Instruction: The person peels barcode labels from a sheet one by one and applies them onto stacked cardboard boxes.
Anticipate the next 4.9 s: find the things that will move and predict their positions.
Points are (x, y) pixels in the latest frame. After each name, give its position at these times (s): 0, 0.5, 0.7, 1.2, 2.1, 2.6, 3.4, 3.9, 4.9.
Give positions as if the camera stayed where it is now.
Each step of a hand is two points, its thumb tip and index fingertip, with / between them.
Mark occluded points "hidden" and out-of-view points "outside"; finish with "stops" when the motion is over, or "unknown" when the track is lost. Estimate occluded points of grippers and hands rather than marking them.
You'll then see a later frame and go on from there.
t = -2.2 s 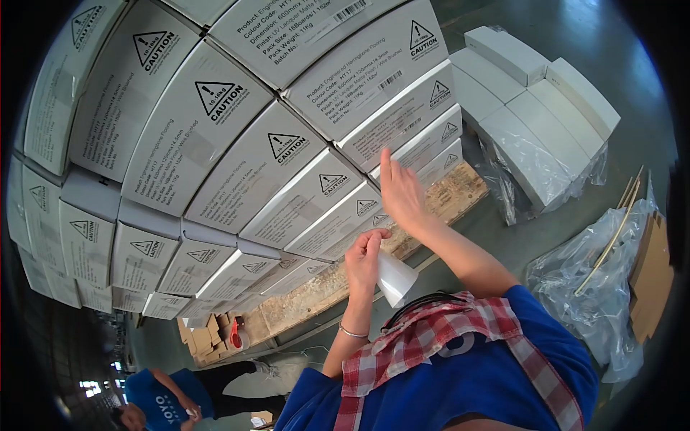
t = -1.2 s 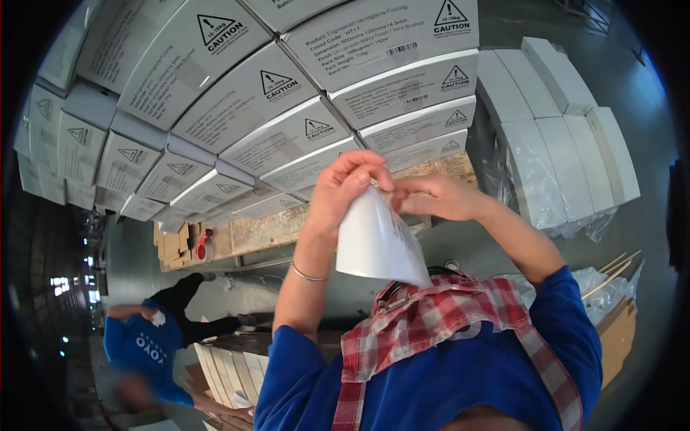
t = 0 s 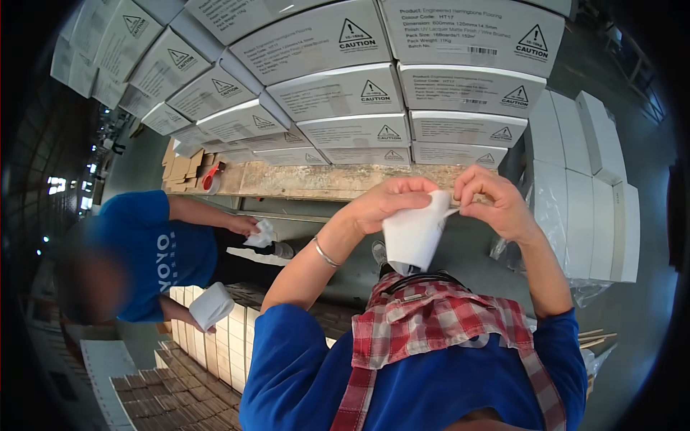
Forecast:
white barcode label backing sheet: (414, 233) (415, 237) (432, 246) (439, 217) (447, 188) (449, 185) (416, 231) (394, 251) (402, 230)
barcode label: (451, 211) (462, 178) (463, 180) (465, 172) (458, 140) (459, 138) hidden hidden (461, 140)
left hand: (429, 200)/(440, 199) (431, 205)/(429, 193) (438, 202)/(433, 190) (440, 172)/(437, 173) (438, 139)/(438, 143) (437, 135)/(435, 140) (429, 185)/(435, 188) (409, 219)/(416, 217) (414, 196)/(413, 190)
right hand: (462, 214)/(468, 206) (490, 176)/(493, 174) (493, 179)/(496, 176) (491, 173)/(493, 168) (478, 141)/(485, 139) (480, 140)/(488, 141) (456, 182)/(447, 177) (419, 220)/(407, 205) (494, 170)/(496, 169)

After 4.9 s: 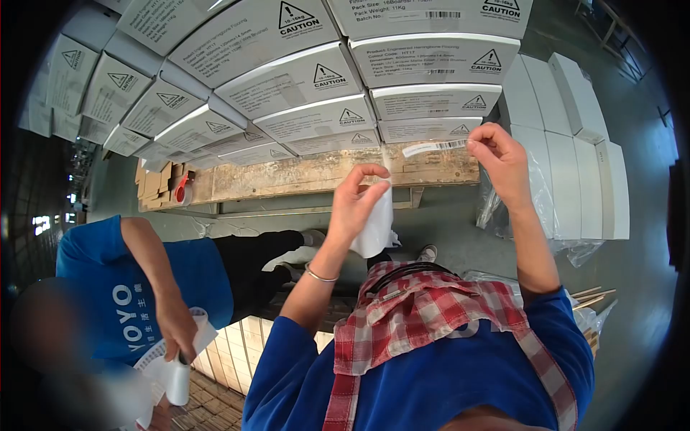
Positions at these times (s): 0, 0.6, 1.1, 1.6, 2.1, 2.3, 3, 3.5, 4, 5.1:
white barcode label backing sheet: (375, 221) (419, 201) (415, 181) (418, 173) (418, 174) (413, 180) (368, 223) (303, 247) (212, 216) (217, 211)
barcode label: (436, 147) (435, 160) (424, 146) (423, 138) (426, 138) (425, 137) hidden hidden hidden hidden
left hand: (384, 183)/(382, 177) (414, 167)/(412, 169) (408, 148)/(406, 150) (406, 140)/(404, 144) (405, 139)/(401, 145) (409, 144)/(408, 145) (367, 177)/(370, 172) (308, 200)/(328, 184) (211, 177)/(227, 167) (203, 168)/(217, 152)
right hand: (470, 145)/(472, 144) (456, 161)/(458, 158) (443, 148)/(446, 146) (441, 140)/(444, 140) (442, 136)/(448, 138) (449, 139)/(452, 138) (394, 192)/(397, 194) (325, 200)/(304, 182) (218, 181)/(206, 167) (228, 163)/(210, 159)

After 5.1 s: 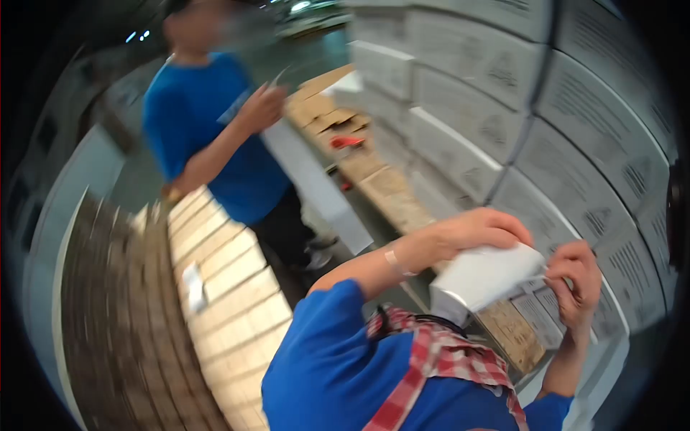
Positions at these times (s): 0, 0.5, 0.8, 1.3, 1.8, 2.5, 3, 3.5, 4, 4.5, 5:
white barcode label backing sheet: (485, 276) (547, 111) (606, 84) outside hidden hidden outside (578, 104) (549, 177) (545, 170) (547, 140)
left hand: (515, 244)/(525, 244) (588, 72)/(584, 49) unknown

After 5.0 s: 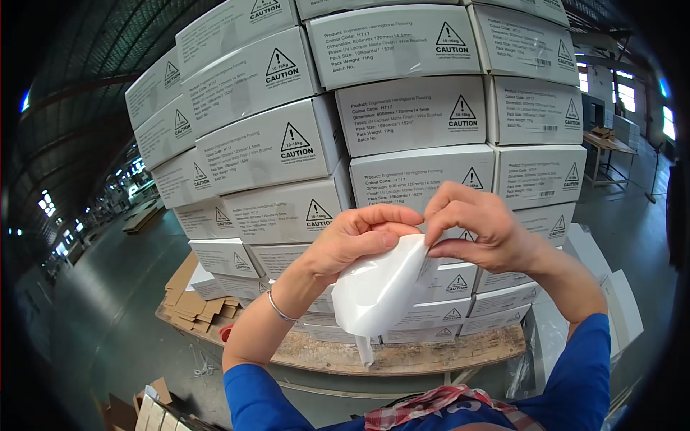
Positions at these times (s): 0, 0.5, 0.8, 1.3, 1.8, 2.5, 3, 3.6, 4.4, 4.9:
white barcode label backing sheet: (379, 282) (382, 212) (391, 214) (370, 156) (359, 156) (367, 151) (363, 146) (364, 183) (413, 316) (407, 322)
barcode label: hidden (421, 122) (413, 110) (402, 74) (398, 67) (393, 65) (392, 63) (391, 63) hidden hidden
left hand: (395, 239)/(415, 218) (377, 155)/(370, 148) (387, 132)/(380, 139) (365, 74)/(361, 83) (358, 66)/(352, 74) (362, 69)/(358, 74) (365, 66)/(353, 71) (354, 99)/(367, 70) (428, 282)/(428, 278) (421, 288)/(434, 290)
right hand: (435, 260)/(431, 246) (462, 111)/(464, 109) (450, 100)/(455, 99) (437, 69)/(441, 72) (430, 62)/(434, 65) (427, 61)/(430, 49) (427, 54)/(430, 40) (435, 80)/(425, 57) (438, 296)/(434, 283) (443, 307)/(435, 291)

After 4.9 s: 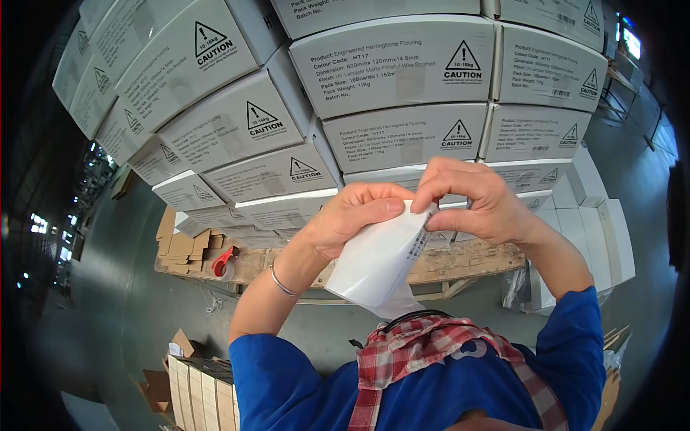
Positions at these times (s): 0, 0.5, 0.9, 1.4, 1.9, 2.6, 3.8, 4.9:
white barcode label backing sheet: (383, 254) (392, 219) (360, 164) (359, 125) (350, 129) (354, 128) (394, 218) (383, 292)
barcode label: hidden (427, 178) (404, 43) (392, 33) outside (365, 0) (374, 1) (374, 1)
left hand: (400, 204)/(420, 206) (375, 168)/(388, 162) (347, 106)/(344, 100) (343, 61)/(333, 58) (315, 49)/(312, 32) (312, 50)/(330, 13) (395, 124)/(414, 85) (411, 253)/(416, 252)
right hand: (432, 233)/(419, 211) (444, 162)/(446, 159) (459, 28)/(457, 27) (444, 26)/(445, 24) outside outside (420, 137)/(395, 128) (426, 260)/(424, 247)

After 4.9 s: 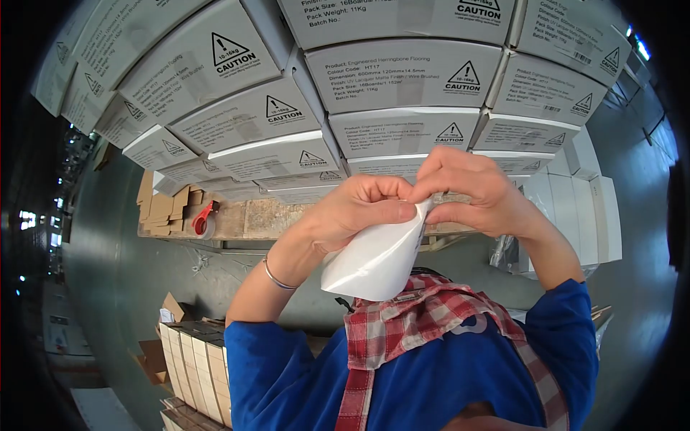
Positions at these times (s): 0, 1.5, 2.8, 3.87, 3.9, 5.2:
white barcode label backing sheet: (377, 256) (369, 97) (372, 93) (416, 237) (415, 237) (390, 204)
barcode label: hidden (403, 28) (388, 17) (394, 18) stops
barcode label: hidden hidden hidden (426, 233) (425, 233) (405, 160)
left hand: (412, 209)/(417, 208) (358, 37)/(353, 42) (352, 29)/(347, 27) (416, 191)/(416, 193) (417, 191)/(416, 193) (378, 167)/(375, 172)
right hand: (429, 219)/(429, 204) (446, 31)/(451, 30) (425, 23)/(427, 11) (435, 199)/(437, 184) (435, 199)/(437, 186) (435, 158)/(439, 156)

